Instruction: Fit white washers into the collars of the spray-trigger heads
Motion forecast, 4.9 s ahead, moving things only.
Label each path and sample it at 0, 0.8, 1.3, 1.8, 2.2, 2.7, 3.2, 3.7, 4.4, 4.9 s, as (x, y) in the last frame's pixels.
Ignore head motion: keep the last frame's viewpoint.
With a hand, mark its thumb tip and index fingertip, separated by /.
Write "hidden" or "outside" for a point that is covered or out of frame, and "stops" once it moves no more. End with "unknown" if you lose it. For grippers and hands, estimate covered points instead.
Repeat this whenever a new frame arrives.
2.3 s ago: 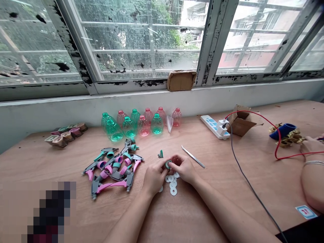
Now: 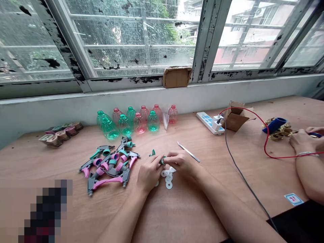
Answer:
teal and grey spray-trigger head: (159, 159) (159, 158) (159, 158) (161, 158) (164, 156) (187, 136) (189, 141) stops
pink and grey spray-trigger head: (133, 156) (133, 156) (133, 156) (133, 156) (133, 156) (130, 155) (151, 157) (153, 157) (156, 158) (158, 160)
white washer: hidden (164, 159) (164, 159) (165, 160) (167, 158) (188, 140) hidden hidden hidden hidden
white washer: hidden hidden hidden hidden hidden (173, 170) (173, 170) (173, 169) (165, 165) (166, 164)
left hand: (162, 165)/(164, 155) (162, 163)/(164, 154) (162, 164)/(167, 156) (161, 165)/(166, 154) (161, 165)/(166, 153) (149, 159)/(146, 153) (153, 163)/(159, 158) (156, 158)/(155, 154) (158, 156)/(159, 154) (159, 157)/(159, 155)
right hand: (167, 163)/(164, 166) (166, 163)/(161, 163) (166, 161)/(163, 161) (164, 164)/(163, 156) (166, 163)/(164, 154) (187, 143)/(187, 137) (175, 158)/(173, 156) (173, 170)/(171, 172) (164, 166)/(165, 167) (164, 164)/(169, 167)

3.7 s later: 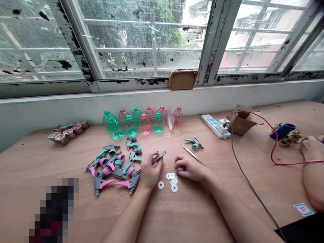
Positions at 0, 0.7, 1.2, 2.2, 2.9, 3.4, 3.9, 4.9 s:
pink and grey spray-trigger head: (159, 157) (162, 159) (164, 161) (164, 162) (163, 160) (164, 161) (164, 160) (172, 153)
white washer: (178, 170) (171, 166) (171, 165) hidden hidden hidden hidden hidden
left hand: (162, 158)/(160, 155) (164, 157)/(164, 155) (165, 158)/(165, 156) (166, 159)/(165, 157) (165, 159)/(162, 152) (166, 160)/(163, 154) (166, 160)/(163, 154) (159, 156)/(157, 149)
right hand: (178, 172)/(176, 173) (169, 167)/(170, 168) (169, 165)/(174, 168) (170, 165)/(171, 164) (172, 161)/(171, 162) (172, 161)/(169, 160) (171, 160)/(168, 160) (179, 156)/(178, 149)

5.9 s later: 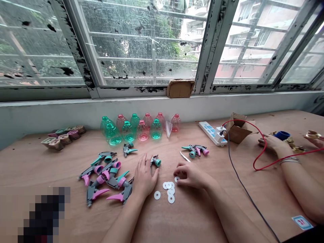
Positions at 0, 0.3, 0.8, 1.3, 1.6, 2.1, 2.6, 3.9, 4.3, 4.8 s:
teal and grey spray-trigger head: (154, 161) (156, 164) (159, 164) (159, 168) (156, 165) (153, 161) (152, 157) (160, 164) (161, 165) (162, 167)
white washer: (177, 180) (177, 177) (177, 178) (174, 179) (174, 178) (174, 179) (175, 178) (168, 169) (168, 170) hidden
left hand: (156, 167)/(153, 155) (155, 168)/(154, 159) (163, 171)/(159, 163) (157, 168)/(159, 164) (155, 164)/(155, 161) (152, 160)/(148, 157) (151, 160)/(146, 158) (159, 164)/(157, 160) (159, 165)/(158, 161) (160, 165)/(159, 162)
right hand: (177, 182)/(174, 177) (177, 181)/(176, 178) (181, 180)/(178, 178) (178, 181)/(174, 177) (179, 180)/(171, 177) (178, 180)/(174, 178) (178, 181)/(173, 178) (167, 170)/(168, 170) (168, 171)/(170, 169) (167, 169)/(171, 169)

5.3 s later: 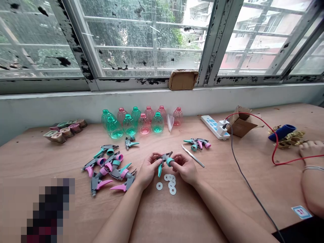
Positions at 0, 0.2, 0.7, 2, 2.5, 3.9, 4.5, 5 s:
teal and grey spray-trigger head: (165, 160) (165, 161) (165, 159) (166, 162) (166, 161) (164, 159) (165, 159) (178, 146)
right hand: (170, 163)/(171, 162) (170, 162)/(171, 161) (171, 161)/(171, 160) (171, 161)/(172, 164) (169, 165)/(169, 162) (172, 161)/(169, 160) (172, 161)/(170, 161) (182, 150)/(184, 144)

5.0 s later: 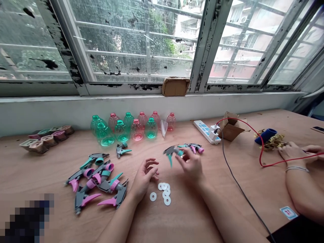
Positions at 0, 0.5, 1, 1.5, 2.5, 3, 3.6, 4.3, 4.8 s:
teal and grey spray-trigger head: (172, 152) (191, 146) stops
teal and grey spray-trigger head: (122, 151) (122, 151) (122, 151) (122, 151) (127, 142) (159, 159) (157, 162) (153, 160) (162, 163)
white washer: hidden hidden hidden (163, 179) (166, 171) (166, 167) (166, 170) (167, 167) (168, 167)
left hand: (157, 166)/(155, 160) (160, 172)/(161, 167) (160, 171)/(160, 167) (163, 173)/(165, 172) (126, 146)/(131, 146) (152, 163)/(154, 159) (156, 168)/(150, 155) (152, 167)/(151, 153) (159, 173)/(166, 162)
right hand: (176, 155)/(178, 150) (193, 145)/(196, 144) (163, 191)/(160, 187) (166, 183)/(163, 179) (166, 178)/(164, 175) (167, 170)/(165, 167) (169, 172)/(164, 168) (166, 170)/(165, 167) (167, 172)/(161, 162)

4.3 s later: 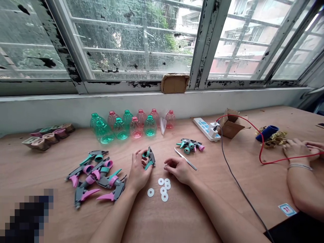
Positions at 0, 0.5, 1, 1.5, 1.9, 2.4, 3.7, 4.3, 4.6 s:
teal and grey spray-trigger head: (150, 158) (159, 161) (158, 167) (158, 167) (158, 168) (158, 167) (157, 169) (157, 169) (159, 167)
left hand: (150, 165)/(149, 151) (157, 171)/(164, 160) (156, 171)/(164, 162) (157, 171)/(164, 163) (158, 171)/(164, 164) (158, 171)/(164, 163) (158, 172)/(165, 164) (158, 172)/(165, 164) (157, 171)/(162, 163)
right hand: (164, 168)/(163, 165) (165, 170)/(159, 160) (165, 168)/(162, 167) (167, 163)/(166, 162) (170, 159)/(168, 158) (168, 162)/(167, 161) (163, 168)/(161, 168) (164, 168)/(162, 167) (163, 172)/(159, 164)

